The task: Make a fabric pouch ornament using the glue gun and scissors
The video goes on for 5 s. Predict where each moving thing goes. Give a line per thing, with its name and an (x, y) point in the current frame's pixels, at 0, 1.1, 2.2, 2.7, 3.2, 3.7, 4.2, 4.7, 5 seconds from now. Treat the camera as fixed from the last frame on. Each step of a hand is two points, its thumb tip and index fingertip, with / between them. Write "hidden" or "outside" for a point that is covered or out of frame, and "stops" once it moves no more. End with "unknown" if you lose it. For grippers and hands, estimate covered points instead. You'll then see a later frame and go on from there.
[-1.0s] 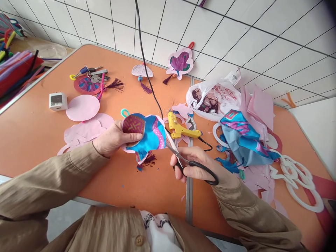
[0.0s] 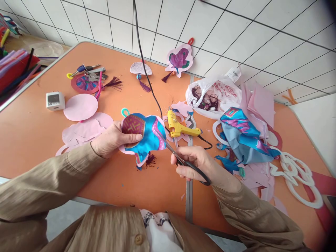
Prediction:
blue and pink fabric pouch ornament: (144, 134) (145, 137) (144, 136) (145, 136) (146, 137) (138, 125) (136, 125) (141, 134) (141, 135)
black-handled scissors: (179, 157) (177, 155) (174, 153) (174, 154) (180, 148) (180, 155) (180, 158) (178, 163) (177, 163)
left hand: (145, 137)/(140, 135) (146, 135)/(144, 136) (149, 138)/(140, 144) (150, 138)/(141, 143) (149, 138)/(142, 143) (141, 125)/(132, 131) (142, 125)/(130, 131) (145, 134)/(134, 135) (145, 135)/(135, 136)
right hand: (171, 172)/(173, 167) (167, 166)/(173, 162) (163, 164)/(169, 162) (167, 170)/(169, 161) (172, 159)/(173, 157) (190, 181)/(173, 166) (190, 184)/(177, 170) (184, 181)/(173, 172) (183, 182)/(173, 172)

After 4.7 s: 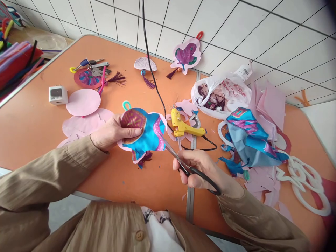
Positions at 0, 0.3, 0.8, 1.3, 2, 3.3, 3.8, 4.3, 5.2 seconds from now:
blue and pink fabric pouch ornament: (144, 132) (144, 132) (144, 133) (144, 133) (146, 134) (143, 128) (134, 119) (134, 118) (139, 125)
black-handled scissors: (182, 163) (181, 162) (178, 163) (178, 162) (180, 156) (181, 148) (175, 154) (171, 156) (184, 167)
left hand: (149, 132)/(136, 132) (149, 133)/(138, 133) (149, 134)/(138, 134) (149, 135)/(136, 133) (146, 133)/(143, 131) (148, 126)/(134, 136) (134, 117)/(125, 122) (138, 118)/(123, 123) (146, 122)/(136, 123)
right hand: (188, 182)/(176, 171) (187, 183)/(175, 172) (175, 181)/(175, 172) (179, 180)/(175, 172) (173, 173)/(176, 166) (173, 161)/(174, 156) (166, 167)/(168, 159) (157, 171)/(167, 159) (197, 187)/(172, 180)

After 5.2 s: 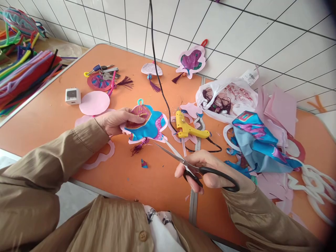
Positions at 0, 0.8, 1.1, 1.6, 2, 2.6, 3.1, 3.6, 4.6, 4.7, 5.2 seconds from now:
blue and pink fabric pouch ornament: (145, 124) (145, 127) (145, 126) (145, 128) (147, 132) (149, 135) (149, 136) (149, 139) (147, 147) (147, 148) (146, 142)
black-handled scissors: (187, 165) (186, 162) (185, 166) (184, 159) (179, 165) (177, 167) (176, 167) (174, 170) (174, 177) stops
left hand: (151, 120)/(143, 122) (151, 120)/(143, 125) (151, 120)/(142, 125) (152, 123)/(141, 127) (155, 128)/(146, 130) (157, 131)/(148, 133) (156, 132)/(149, 133) (156, 136)/(149, 135) (156, 147)/(146, 144) (156, 148)/(146, 145) (156, 141)/(144, 139)
right hand: (199, 181)/(175, 178) (198, 185)/(177, 176) (197, 186)/(177, 179) (200, 177)/(175, 173) (191, 188)/(171, 177) (183, 191)/(168, 179) (184, 192)/(170, 181) (184, 197)/(172, 184) (181, 205)/(174, 192) (181, 206)/(174, 192) (183, 214)/(169, 189)

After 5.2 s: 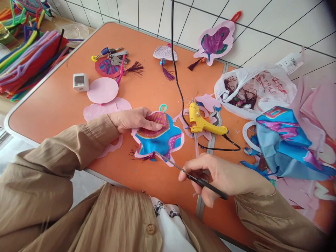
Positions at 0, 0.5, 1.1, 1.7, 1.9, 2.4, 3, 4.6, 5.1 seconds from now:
blue and pink fabric pouch ornament: (158, 134) (153, 113) (157, 111) (166, 113) stops
black-handled scissors: (187, 174) (175, 172) (159, 180) (160, 176) (156, 177) (151, 175) stops
yellow hot glue gun: (201, 122) (201, 122) (201, 122) (201, 122) (201, 122) (201, 122) (203, 114) (274, 96) (326, 97)
left hand: (168, 135)/(155, 132) (160, 109)/(146, 113) (158, 122)/(156, 124) (164, 127)/(160, 127) (165, 125)/(162, 126) (162, 121)/(162, 127) (166, 124)/(162, 128) (189, 77)/(183, 85) unknown
right hand: (195, 212)/(178, 184) (181, 185)/(180, 176) (169, 191)/(174, 188) (172, 185)/(172, 186) (170, 187)/(166, 179) (201, 142)/(189, 138) (209, 122)/(203, 111) (238, 114)/(249, 107) (283, 125)/(266, 104)

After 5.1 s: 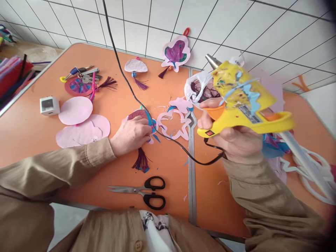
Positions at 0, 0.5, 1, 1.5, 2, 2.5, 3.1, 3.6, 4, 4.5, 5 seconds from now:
yellow hot glue gun: (244, 99) (199, 129) (176, 143) (170, 141) (170, 140) (170, 140) (166, 139) (179, 137) (182, 138) (175, 133) (185, 135)

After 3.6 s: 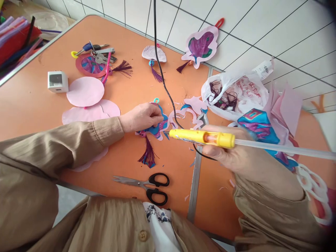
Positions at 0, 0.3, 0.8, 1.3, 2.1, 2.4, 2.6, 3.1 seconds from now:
yellow hot glue gun: (201, 137) (200, 139) (193, 132) (205, 136) (192, 139) (188, 140) (185, 138) (182, 134)
left hand: (161, 119)/(155, 126) (168, 108)/(164, 116) (276, 229)/(244, 209) (231, 203)/(216, 202) (158, 120)/(155, 123) (152, 118)/(159, 115) (151, 118)/(159, 114) (149, 118)/(159, 114)
right hand: (197, 146)/(207, 149) (191, 144)/(201, 142) (196, 132)/(195, 135) (199, 135)/(196, 135) unknown

